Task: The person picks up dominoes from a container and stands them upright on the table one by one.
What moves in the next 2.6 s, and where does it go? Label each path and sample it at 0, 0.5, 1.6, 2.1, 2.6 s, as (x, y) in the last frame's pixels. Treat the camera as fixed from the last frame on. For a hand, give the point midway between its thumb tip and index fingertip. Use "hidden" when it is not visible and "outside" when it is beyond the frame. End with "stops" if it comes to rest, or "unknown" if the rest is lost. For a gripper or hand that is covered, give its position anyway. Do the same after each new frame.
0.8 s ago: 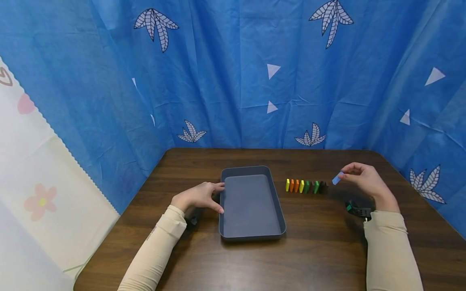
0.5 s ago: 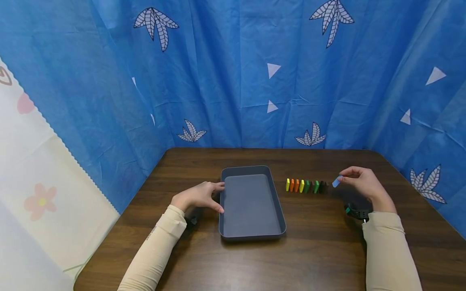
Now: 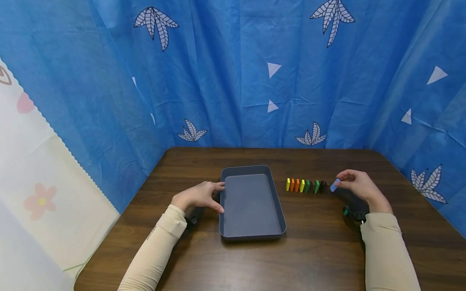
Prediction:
right hand: (338, 182) (335, 184) (331, 187) stops

